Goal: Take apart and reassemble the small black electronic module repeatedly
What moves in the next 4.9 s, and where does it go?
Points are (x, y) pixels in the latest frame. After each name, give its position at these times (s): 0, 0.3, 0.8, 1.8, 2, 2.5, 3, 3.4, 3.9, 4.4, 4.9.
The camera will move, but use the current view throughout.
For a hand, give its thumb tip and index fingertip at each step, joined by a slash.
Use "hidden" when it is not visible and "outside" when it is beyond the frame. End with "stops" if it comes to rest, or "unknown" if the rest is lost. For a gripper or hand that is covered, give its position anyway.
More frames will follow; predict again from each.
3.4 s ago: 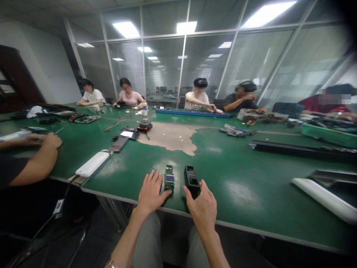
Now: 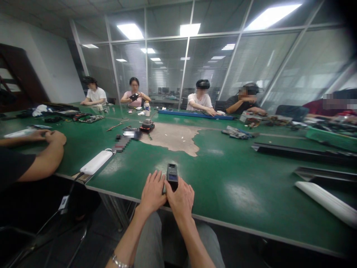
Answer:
black plastic module casing: (172, 176) (172, 174) (176, 169) (188, 179) (188, 180) (188, 180) (187, 176) (176, 170) (173, 170) (171, 176) (172, 176)
right hand: (168, 181)/(174, 178) (169, 178)/(174, 176) (172, 175)/(178, 170) (185, 184)/(193, 180) (185, 185)/(194, 180) (184, 185)/(196, 179) (183, 181)/(191, 177) (172, 175)/(179, 172) (169, 175)/(180, 168) (167, 179)/(177, 173) (166, 183)/(178, 175)

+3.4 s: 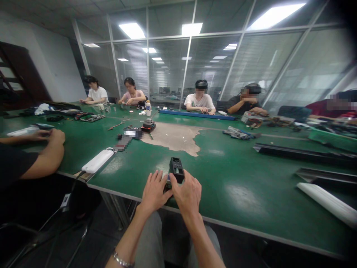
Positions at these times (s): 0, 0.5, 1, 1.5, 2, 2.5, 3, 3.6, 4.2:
black plastic module casing: (177, 170) (174, 169) (172, 176) (173, 176) (175, 176) (175, 176) (176, 173) (183, 168) (190, 176)
right hand: (174, 175)/(180, 172) (171, 174)/(182, 168) (169, 179)/(178, 172) (167, 182)/(179, 174) (170, 182)/(183, 174) (171, 181)/(177, 178) (172, 179)/(177, 174) (180, 174)/(187, 168) (188, 182)/(194, 176)

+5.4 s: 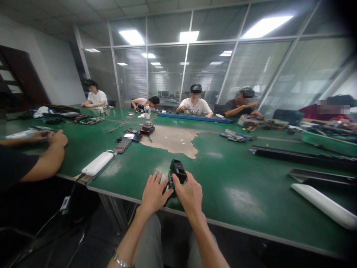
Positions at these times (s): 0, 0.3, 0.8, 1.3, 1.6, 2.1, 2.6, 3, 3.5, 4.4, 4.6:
black plastic module casing: (178, 171) (174, 174) (174, 178) (174, 177) (174, 177) (175, 172) (182, 168) (190, 174) (190, 179) (190, 172) (182, 168)
right hand: (176, 175)/(181, 172) (172, 178)/(177, 176) (171, 184)/(178, 179) (170, 182)/(179, 177) (170, 182)/(178, 178) (171, 177)/(176, 174) (178, 175)/(186, 168) (187, 180)/(194, 173) (188, 184)/(195, 179) (187, 178)/(193, 173) (179, 173)/(185, 170)

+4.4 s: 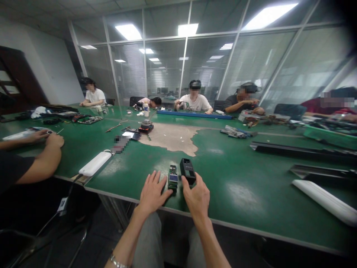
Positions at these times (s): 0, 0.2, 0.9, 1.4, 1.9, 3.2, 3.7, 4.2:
black plastic module casing: (188, 171) (180, 168) (172, 173) (173, 175) (172, 176) (173, 174) (175, 167) (184, 170)
right hand: (185, 177)/(191, 172) (177, 173)/(183, 169) (169, 177)/(177, 173) (167, 182)/(180, 173) (169, 183)/(177, 177) (169, 179)/(175, 174) (171, 174)/(177, 168) (181, 176)/(188, 170)

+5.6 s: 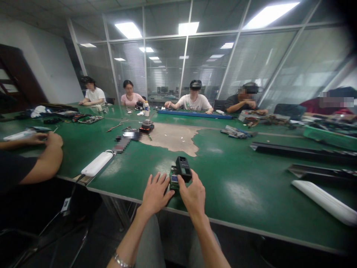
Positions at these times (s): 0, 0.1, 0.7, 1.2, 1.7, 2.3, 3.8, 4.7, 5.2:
black plastic module casing: (184, 168) (180, 169) (174, 176) (175, 177) (174, 177) (174, 174) (191, 181) (191, 180) (179, 171)
right hand: (181, 176)/(188, 170) (178, 176)/(184, 169) (172, 180)/(178, 175) (171, 183)/(181, 175) (170, 183)/(178, 177) (171, 179)/(176, 174) (187, 186)/(197, 180) (189, 185)/(197, 179) (177, 176)/(183, 170)

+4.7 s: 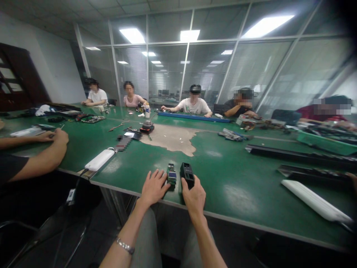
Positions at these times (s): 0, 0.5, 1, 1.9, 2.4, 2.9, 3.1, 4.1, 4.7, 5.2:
black plastic module casing: (187, 175) (176, 166) (172, 167) (171, 173) (171, 173) (173, 164) (182, 162) (186, 176) (187, 173) (174, 168)
right hand: (185, 179)/(192, 174) (173, 170)/(180, 166) (170, 169)/(175, 168) (167, 176)/(179, 169) (168, 178)/(175, 172) (171, 169)/(177, 164) (179, 168)/(187, 162) (182, 181)/(194, 175) (185, 176)/(191, 172) (172, 171)/(178, 167)

